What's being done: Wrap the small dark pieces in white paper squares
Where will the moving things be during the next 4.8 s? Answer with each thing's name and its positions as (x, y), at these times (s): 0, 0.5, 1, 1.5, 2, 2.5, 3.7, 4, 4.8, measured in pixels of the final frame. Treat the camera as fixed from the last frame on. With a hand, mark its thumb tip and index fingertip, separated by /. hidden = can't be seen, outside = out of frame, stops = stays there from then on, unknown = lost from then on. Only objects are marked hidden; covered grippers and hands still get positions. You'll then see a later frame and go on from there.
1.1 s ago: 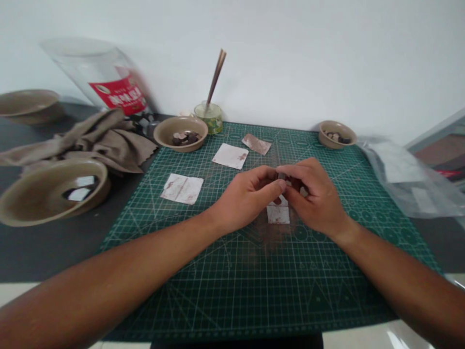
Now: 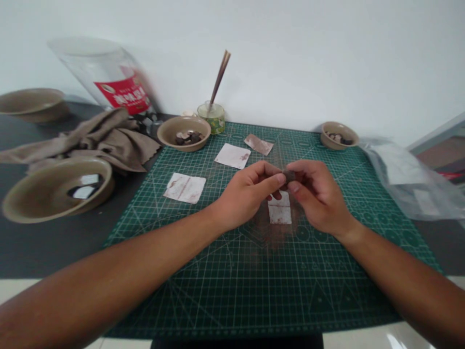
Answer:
small dark piece: (289, 176) (289, 177) (291, 177) (285, 200) (277, 206) (276, 205) (279, 202) (275, 202) (279, 211)
left hand: (288, 178)/(282, 184) (292, 184)/(283, 187) (290, 179)/(283, 189) (274, 211)/(278, 194) (270, 217)/(268, 201) (272, 217)/(269, 202) (270, 217)/(268, 197) stops
right hand: (291, 186)/(288, 170) (295, 182)/(290, 175) (291, 188)/(289, 170) (287, 208)/(282, 199) (280, 211)/(278, 211) (281, 209)/(277, 212) (282, 208)/(280, 213) (280, 211)/(277, 215) (282, 213)/(283, 217)

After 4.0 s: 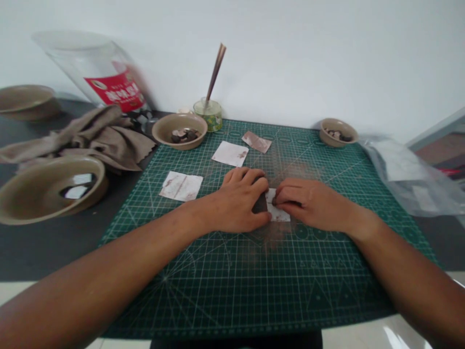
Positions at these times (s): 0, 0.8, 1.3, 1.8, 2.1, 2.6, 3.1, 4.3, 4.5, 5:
small dark piece: (275, 201) (279, 209) (277, 198) (273, 204) (272, 202) (281, 207) (272, 197) (277, 209) (280, 204) (272, 197)

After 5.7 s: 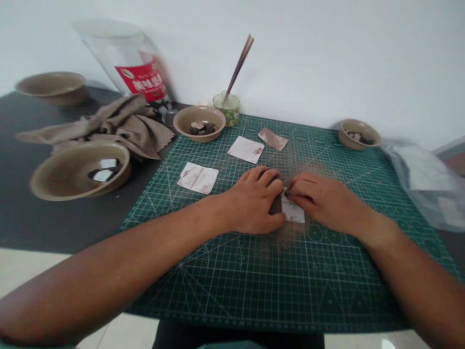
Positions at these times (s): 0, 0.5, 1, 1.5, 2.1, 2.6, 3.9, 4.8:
small dark piece: (287, 193) (295, 210) (290, 195) (298, 197) (286, 199) (296, 193) (286, 201) (299, 211)
right hand: (297, 202)/(294, 207) (294, 211)/(295, 215) (299, 202)/(297, 206) (300, 204)/(302, 209) (295, 206)/(296, 209) (300, 202)/(302, 206) (296, 206)/(295, 210) (297, 213)/(299, 217)

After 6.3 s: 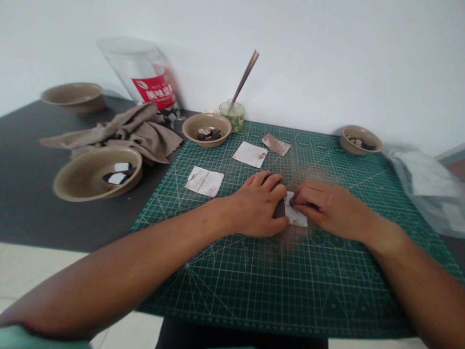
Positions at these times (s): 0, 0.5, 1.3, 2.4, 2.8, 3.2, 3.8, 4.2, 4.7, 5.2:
small dark piece: (292, 202) (300, 201) (301, 210) (289, 210) (287, 201) (295, 196) (291, 210) (289, 206) (299, 200) (302, 212)

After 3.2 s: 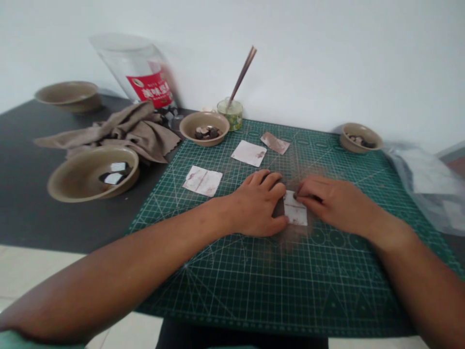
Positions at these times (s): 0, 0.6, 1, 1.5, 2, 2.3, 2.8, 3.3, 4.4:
small dark piece: (296, 196) (292, 210) (289, 206) (300, 200) (302, 212) (302, 198) (300, 218) (288, 199) (296, 194)
right hand: (302, 205)/(302, 209) (299, 213)/(299, 216) (300, 210)/(299, 215) (302, 209)/(306, 213) (303, 215)/(308, 219) (302, 205)/(308, 210) (301, 216)/(306, 221) (299, 208)/(298, 211) (301, 204)/(301, 207)

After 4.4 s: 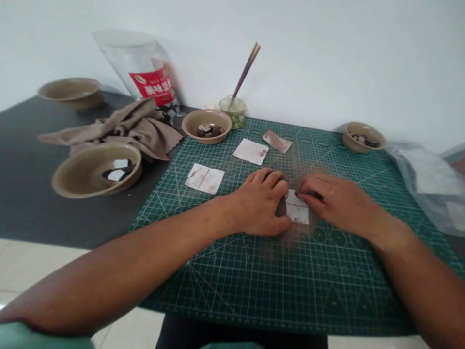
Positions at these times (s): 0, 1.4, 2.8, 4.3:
small dark piece: (298, 193) (298, 195) (302, 196) (304, 215)
right hand: (303, 203)/(303, 206) (303, 205)/(304, 208) (304, 205)/(307, 208) (303, 214)/(307, 218)

